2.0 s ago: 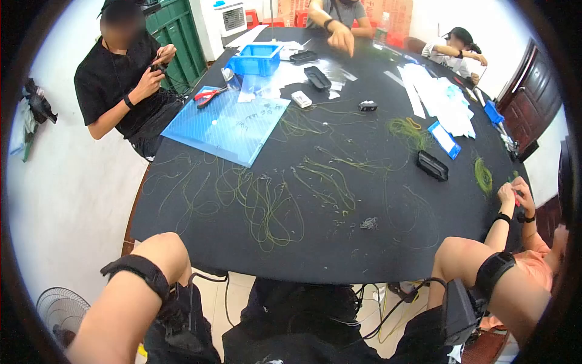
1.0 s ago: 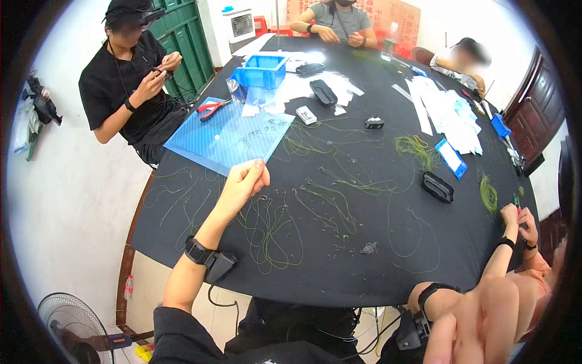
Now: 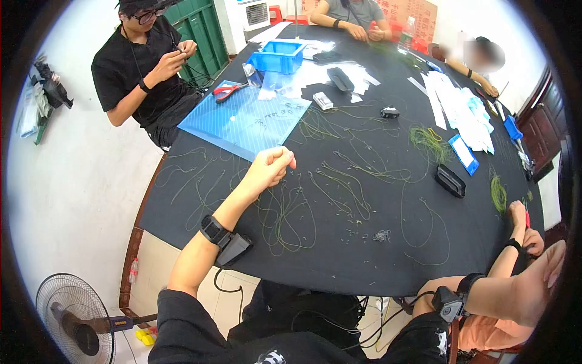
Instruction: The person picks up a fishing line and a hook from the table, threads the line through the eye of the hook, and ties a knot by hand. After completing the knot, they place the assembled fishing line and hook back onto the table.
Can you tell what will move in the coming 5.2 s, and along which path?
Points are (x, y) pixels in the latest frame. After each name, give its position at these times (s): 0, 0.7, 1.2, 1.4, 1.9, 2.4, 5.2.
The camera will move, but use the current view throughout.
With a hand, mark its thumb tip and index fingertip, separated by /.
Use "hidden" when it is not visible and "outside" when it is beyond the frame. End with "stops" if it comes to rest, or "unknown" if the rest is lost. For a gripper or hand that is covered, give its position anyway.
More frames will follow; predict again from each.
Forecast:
green fishing line with hook: (295, 164) (303, 171) (317, 170) (316, 168) (308, 165) (316, 164) hidden
left hand: (292, 152)/(292, 168) (294, 156)/(293, 170) (297, 156)/(296, 170) (297, 155)/(297, 169) (293, 148)/(293, 162) (292, 146)/(293, 160) (405, 57)/(403, 55)

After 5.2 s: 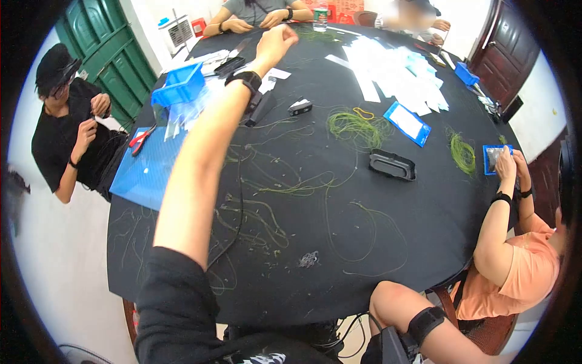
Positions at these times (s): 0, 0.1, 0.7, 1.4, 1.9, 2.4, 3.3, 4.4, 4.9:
green fishing line with hook: hidden hidden (206, 267) (192, 240) (182, 238) (189, 224) (197, 245) (325, 244) (314, 248)
left hand: (298, 38)/(296, 36) (300, 41)/(296, 36) (208, 262)/(143, 244) (178, 242)/(147, 215) (165, 248)/(146, 232) (170, 230)/(157, 213) (185, 232)/(162, 181) (273, 306)/(279, 301) (261, 317)/(266, 311)

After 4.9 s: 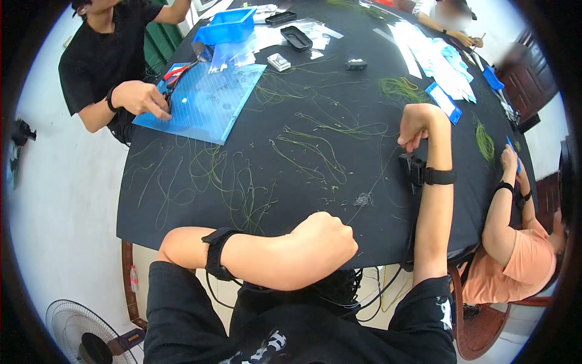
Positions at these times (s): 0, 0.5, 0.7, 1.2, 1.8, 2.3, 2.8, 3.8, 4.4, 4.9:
green fishing line with hook: (374, 184) (332, 234) (305, 248) (289, 253) (279, 254) (286, 251) stops
left hand: (321, 253)/(328, 245) (356, 315)/(353, 312) (365, 338)/(361, 332) (305, 228)/(316, 233) (241, 138)/(247, 140) (254, 186)/(251, 179) (255, 180)/(251, 175) (256, 158)/(251, 154) (247, 139)/(240, 141) (244, 159)/(239, 153)
right hand: (404, 143)/(408, 144) (342, 155)/(326, 146) (309, 195)/(275, 175) (303, 202)/(274, 183) (301, 186)/(276, 158) (297, 186)/(277, 155) (300, 185)/(271, 145) (300, 184)/(274, 142) (300, 184)/(269, 143) (300, 185)/(265, 146)

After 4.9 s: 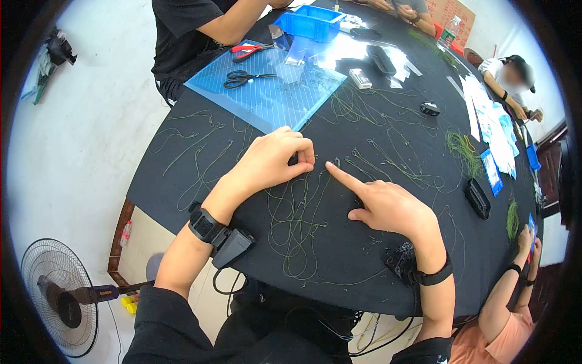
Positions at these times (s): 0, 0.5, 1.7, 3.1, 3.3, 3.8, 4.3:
green fishing line with hook: hidden hidden (313, 242) (336, 262) (337, 262) (333, 268) (333, 268)
left hand: (307, 170)/(305, 163) (301, 190)/(303, 174) (316, 197)/(326, 191) (303, 206)/(309, 198) (304, 204)/(306, 198) (308, 179)/(315, 177) (309, 156)/(315, 152)
right hand: (356, 218)/(335, 165) (357, 218)/(336, 163) (359, 248)/(326, 226) (372, 250)/(355, 243) (371, 249)/(355, 243) (363, 238)/(351, 231) (327, 245)/(336, 235)

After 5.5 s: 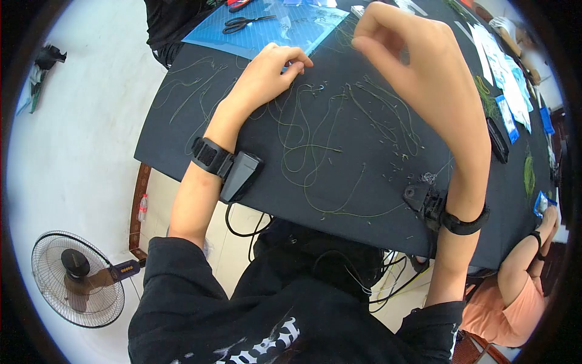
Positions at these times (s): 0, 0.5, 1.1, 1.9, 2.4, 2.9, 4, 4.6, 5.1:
green fishing line with hook: (338, 62) (341, 63) (356, 107) (346, 130) (343, 136) (346, 134) (348, 116) (358, 57) (368, 61)
left hand: (302, 66)/(307, 63) (309, 88)/(306, 78) (304, 80)/(304, 71) (310, 79)/(310, 73) (311, 83)/(309, 78) (311, 80)/(311, 75) (307, 82)/(298, 77) (306, 79)/(300, 75) (341, 98)/(358, 92)
right hand: (365, 46)/(375, 43) (370, 52)/(381, 49) (384, 98)/(391, 95) (373, 118)/(380, 116) (371, 126)/(378, 123) (377, 131)/(383, 128) (386, 107)/(391, 104) (393, 39)/(395, 41) (397, 41)/(397, 42)

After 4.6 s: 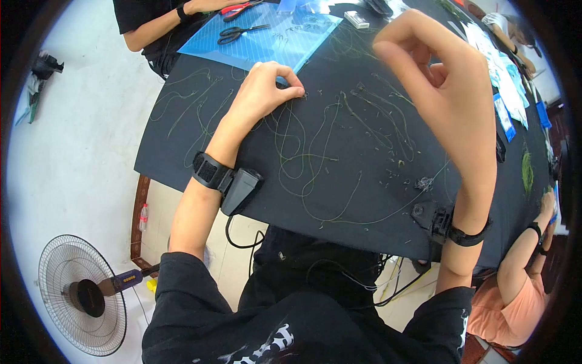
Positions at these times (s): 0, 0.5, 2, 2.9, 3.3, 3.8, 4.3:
green fishing line with hook: (350, 68) (358, 78) (346, 144) (376, 93) (390, 94) (408, 78) (407, 101)
left hand: (299, 90)/(294, 86) (334, 110)/(351, 103) (341, 128)/(342, 117) (345, 113)/(359, 145) (349, 142)/(358, 147) (346, 112)/(352, 118) (347, 93)/(353, 103)
right hand: (383, 53)/(385, 55) (387, 55)/(387, 56) (371, 152)/(367, 150) (412, 67)/(425, 74) (431, 55)/(440, 62) (482, 52)/(475, 50) (462, 104)/(452, 106)

